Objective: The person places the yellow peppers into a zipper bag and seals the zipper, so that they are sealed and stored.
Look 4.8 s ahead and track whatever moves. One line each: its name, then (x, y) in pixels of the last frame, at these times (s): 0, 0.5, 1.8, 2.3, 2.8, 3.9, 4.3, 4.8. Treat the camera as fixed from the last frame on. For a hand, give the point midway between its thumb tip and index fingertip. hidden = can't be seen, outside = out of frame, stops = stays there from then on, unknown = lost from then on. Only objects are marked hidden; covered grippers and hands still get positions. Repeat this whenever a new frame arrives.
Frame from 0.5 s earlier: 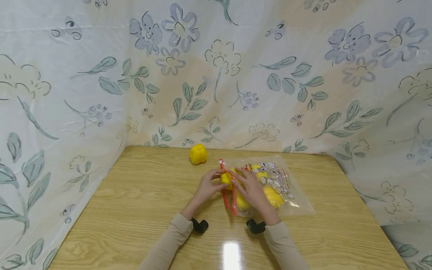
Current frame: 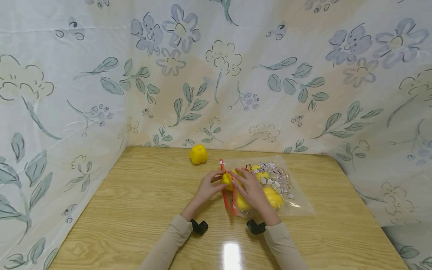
left hand: (228, 179) (228, 180) (234, 185) (233, 184) (227, 182) (211, 166) (208, 161) (209, 155)

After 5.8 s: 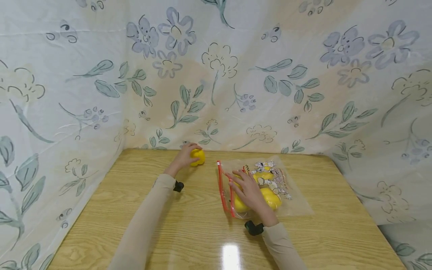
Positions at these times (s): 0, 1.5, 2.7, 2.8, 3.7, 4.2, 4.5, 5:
yellow bell pepper: (197, 157) (194, 162) (198, 167) (198, 168) (205, 175) (211, 183) (214, 188) (218, 194)
left hand: (202, 154) (195, 159) (198, 164) (198, 165) (203, 172) (208, 179) (210, 183) (214, 188)

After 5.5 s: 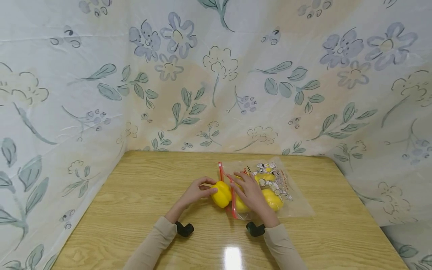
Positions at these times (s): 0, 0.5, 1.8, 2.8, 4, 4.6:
yellow bell pepper: (221, 194) (222, 192) (226, 192) (228, 192) (228, 189) (231, 188)

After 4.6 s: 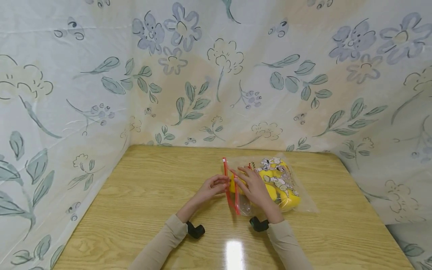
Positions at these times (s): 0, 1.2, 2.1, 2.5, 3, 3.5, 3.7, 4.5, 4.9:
left hand: (229, 183) (230, 180) (227, 177) (227, 175) (226, 173) (224, 170) (225, 169) (227, 164) (227, 164)
right hand: (234, 176) (234, 176) (232, 177) (232, 176) (231, 180) (231, 187) (231, 191) (233, 210) (233, 217)

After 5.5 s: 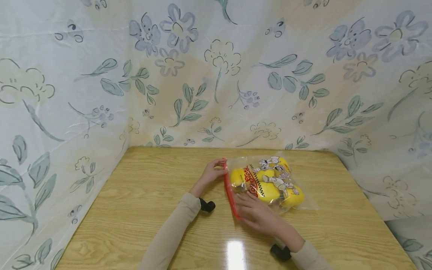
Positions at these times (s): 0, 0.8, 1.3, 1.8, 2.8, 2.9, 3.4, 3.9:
right hand: (239, 216) (242, 221) (243, 221) (242, 221) (234, 218) (233, 218) (229, 213) (225, 199)

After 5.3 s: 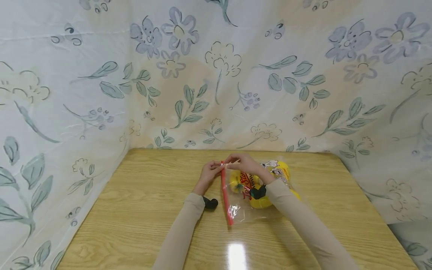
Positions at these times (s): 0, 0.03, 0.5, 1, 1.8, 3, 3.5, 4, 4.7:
left hand: (225, 166) (225, 166) (225, 167) (225, 166) (226, 166) (228, 170) (228, 172) (229, 174) (230, 177)

